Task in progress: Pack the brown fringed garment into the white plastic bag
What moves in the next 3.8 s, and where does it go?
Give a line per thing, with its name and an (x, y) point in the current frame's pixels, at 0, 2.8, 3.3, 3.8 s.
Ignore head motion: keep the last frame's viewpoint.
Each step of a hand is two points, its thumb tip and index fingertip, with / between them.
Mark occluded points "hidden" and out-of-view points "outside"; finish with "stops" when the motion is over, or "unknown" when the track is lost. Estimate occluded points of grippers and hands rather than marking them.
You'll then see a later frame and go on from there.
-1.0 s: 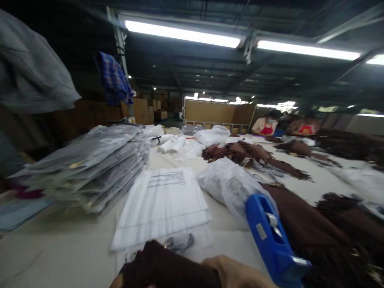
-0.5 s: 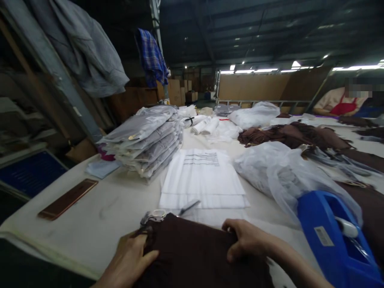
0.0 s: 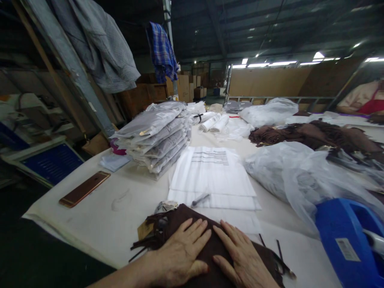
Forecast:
brown fringed garment: (207, 250) (209, 247) (215, 245) (207, 247)
left hand: (207, 270)/(213, 233) (228, 275)/(238, 258) (211, 263)/(236, 257) (223, 284)/(235, 270)
right hand: (217, 259)/(217, 230) (273, 260)/(274, 242) (258, 249)/(261, 240) (256, 238)/(249, 224)

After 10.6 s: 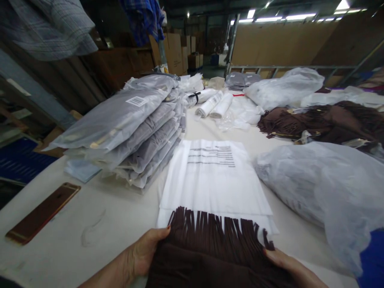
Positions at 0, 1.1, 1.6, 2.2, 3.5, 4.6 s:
brown fringed garment: (216, 258) (213, 276) stops
white printed plastic bag: (213, 178) (216, 190) (214, 184) (219, 179) (217, 173) (219, 203)
left hand: (171, 231)/(184, 245) (170, 254)/(179, 230) (166, 221)/(177, 204) (178, 213)/(183, 191) (184, 202)/(187, 187) (177, 207)/(170, 204)

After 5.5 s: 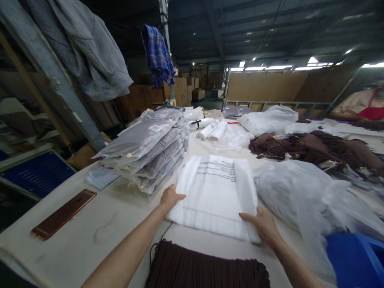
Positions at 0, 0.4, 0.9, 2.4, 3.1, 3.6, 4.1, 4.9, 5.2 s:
left hand: (184, 192)/(179, 190) (188, 217)/(193, 211) (188, 216)/(192, 210) (207, 214)/(207, 209) (207, 201)/(209, 205) (206, 208)/(206, 209) (209, 218)/(205, 216) (214, 223)/(208, 220) (211, 220)/(212, 221)
right hand: (243, 211)/(245, 206) (226, 207)/(222, 196) (213, 201)/(214, 204) (210, 202)/(214, 203) (212, 196)/(214, 202) (216, 218)/(214, 208) (219, 220)/(221, 224) (220, 219)/(220, 224) (221, 219)/(222, 226)

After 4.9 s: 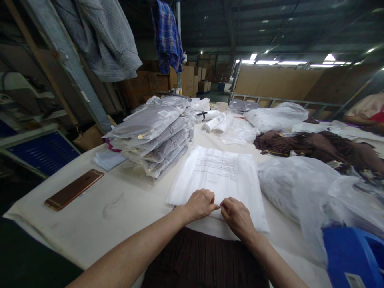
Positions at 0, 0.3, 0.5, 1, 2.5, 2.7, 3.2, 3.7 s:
left hand: (217, 208)/(211, 205) (215, 205)/(215, 206) (209, 204)/(210, 205) (174, 194)/(176, 197) (179, 199)/(177, 204) (172, 197)/(170, 203) (169, 193)/(169, 197) (168, 191)/(165, 193)
right hand: (222, 205)/(222, 210) (224, 205)/(224, 211) (225, 208)/(223, 214) (248, 218)/(242, 217) (188, 202)/(186, 203) (219, 201)/(214, 201) (259, 216)/(263, 215) (258, 222)/(260, 217)

